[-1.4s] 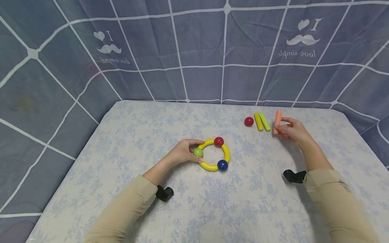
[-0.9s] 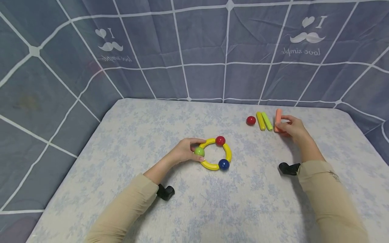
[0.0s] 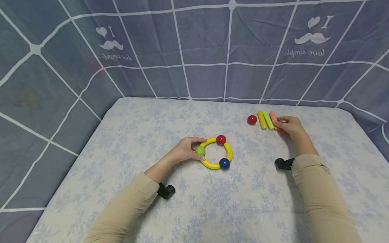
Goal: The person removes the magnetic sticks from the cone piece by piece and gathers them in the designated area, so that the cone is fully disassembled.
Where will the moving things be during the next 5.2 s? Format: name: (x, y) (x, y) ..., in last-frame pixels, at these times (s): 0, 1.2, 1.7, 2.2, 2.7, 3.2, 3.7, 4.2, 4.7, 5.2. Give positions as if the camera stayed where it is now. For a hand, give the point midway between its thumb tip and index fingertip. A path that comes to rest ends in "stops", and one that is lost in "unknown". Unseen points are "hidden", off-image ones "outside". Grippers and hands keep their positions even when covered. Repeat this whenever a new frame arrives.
left hand: (204, 150) (205, 150) (205, 150) (208, 156) (206, 162) (205, 162) unknown
right hand: (274, 120) (277, 120) (269, 120) (243, 137) (226, 155) (220, 165) stops

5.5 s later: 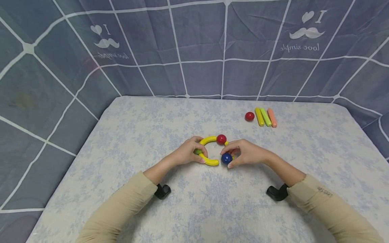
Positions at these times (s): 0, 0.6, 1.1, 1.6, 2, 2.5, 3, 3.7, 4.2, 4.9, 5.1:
blue magnetic ball: (227, 159) (229, 155) (237, 143) (246, 132) (251, 127) stops
right hand: (222, 161) (224, 157) (233, 145) (242, 133) (247, 126) (249, 126) stops

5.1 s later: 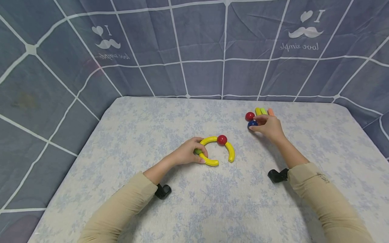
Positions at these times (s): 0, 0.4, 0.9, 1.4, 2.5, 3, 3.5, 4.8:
red magnetic ball: (222, 140) (222, 140) (222, 140) (221, 140) (211, 142) stops
curved yellow magnetic stick: (232, 151) (232, 151) (232, 151) (231, 150) (225, 149) (225, 149) (224, 149) (237, 120)
curved yellow magnetic stick: hidden (208, 140) (209, 140) (207, 141) (200, 146) (198, 150) stops
green magnetic ball: hidden (198, 151) (199, 150) (199, 149) (196, 162) stops
right hand: (251, 123) (252, 122) (250, 125) (232, 141) (215, 145) (213, 145) (213, 145) (229, 113)

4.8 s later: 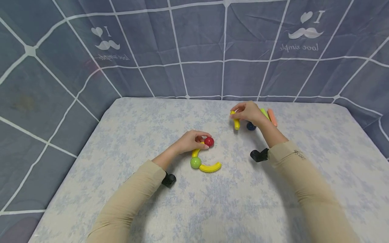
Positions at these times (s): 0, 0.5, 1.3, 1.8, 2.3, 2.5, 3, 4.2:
left hand: (208, 142) (207, 143) (207, 143) (208, 143) (203, 145) (201, 146) stops
right hand: (229, 114) (226, 110) (226, 111) (224, 113) (214, 127) (210, 135) (206, 141) (205, 142)

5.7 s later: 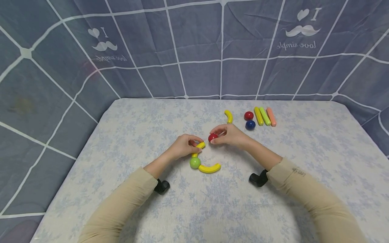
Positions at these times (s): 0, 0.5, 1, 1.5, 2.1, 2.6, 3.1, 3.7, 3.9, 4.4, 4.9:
red magnetic ball: (213, 138) (223, 130) (239, 117) (250, 106) stops
right hand: (209, 139) (220, 129) (236, 116) (248, 103) (248, 103) (246, 104) (244, 105) (244, 106) (244, 106) (248, 104) (238, 114)

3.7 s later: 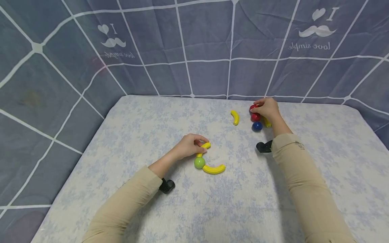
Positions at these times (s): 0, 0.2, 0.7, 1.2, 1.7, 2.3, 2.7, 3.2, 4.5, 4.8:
left hand: (206, 147) (206, 147) (206, 148) (204, 148) (202, 155) (200, 161) (201, 163) (202, 164) stops
right hand: (252, 107) (252, 107) (255, 106) (245, 115) (224, 147) (208, 165) (207, 170) (206, 172) (210, 172) (214, 175)

